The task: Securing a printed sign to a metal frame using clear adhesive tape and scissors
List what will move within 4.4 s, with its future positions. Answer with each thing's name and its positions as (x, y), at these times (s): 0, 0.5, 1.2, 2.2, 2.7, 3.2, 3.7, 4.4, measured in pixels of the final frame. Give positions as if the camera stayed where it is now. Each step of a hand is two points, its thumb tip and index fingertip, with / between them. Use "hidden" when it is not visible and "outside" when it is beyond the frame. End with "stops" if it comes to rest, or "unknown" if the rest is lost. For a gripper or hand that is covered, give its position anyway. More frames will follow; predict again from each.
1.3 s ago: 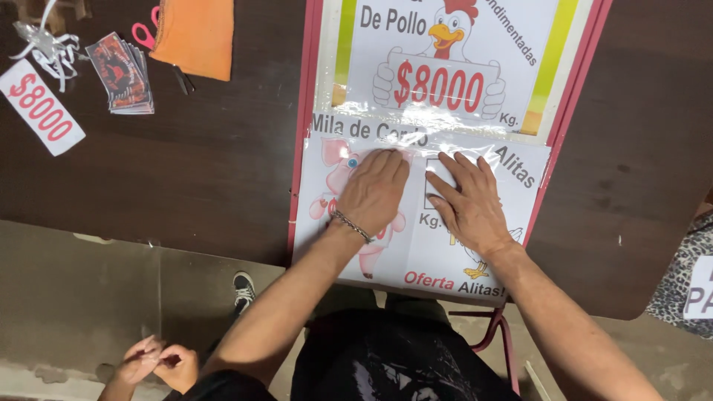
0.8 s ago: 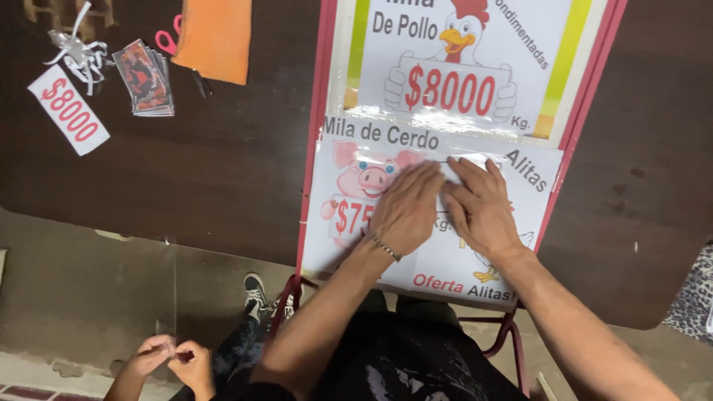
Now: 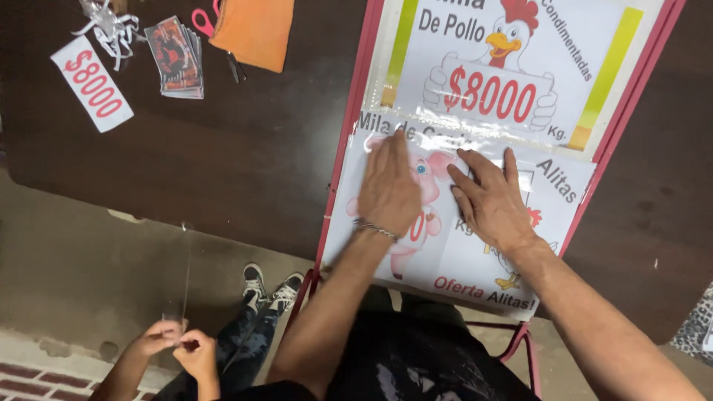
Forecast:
left hand: (408, 177)/(400, 131) (415, 190)/(421, 146) (407, 159)/(371, 121) (358, 134)/(333, 128) (352, 140)/(339, 134) (369, 169)/(352, 148) (379, 173)/(349, 142) (360, 158)/(352, 140)
right hand: (453, 189)/(450, 168) (455, 188)/(450, 166) (453, 189)/(450, 167) (456, 193)/(461, 159) (619, 203)/(652, 190) (615, 202)/(647, 190) stops

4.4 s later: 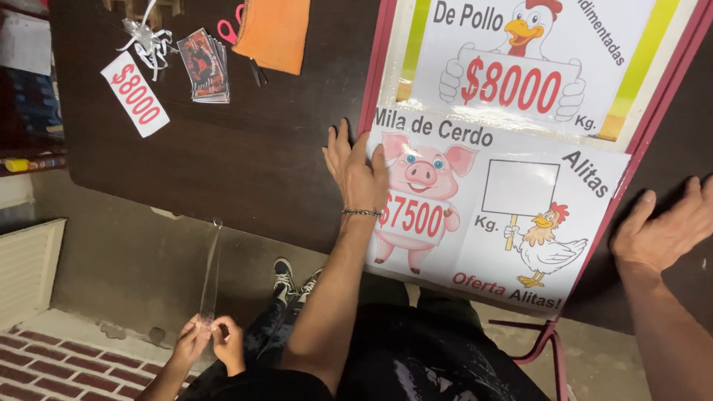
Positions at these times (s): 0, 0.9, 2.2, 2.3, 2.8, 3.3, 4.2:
left hand: (378, 150)/(369, 133) (366, 137)/(369, 141) (393, 170)/(382, 148) (395, 168)/(385, 148) (392, 153)/(367, 126) (353, 128)/(348, 104) (345, 125)/(348, 116)

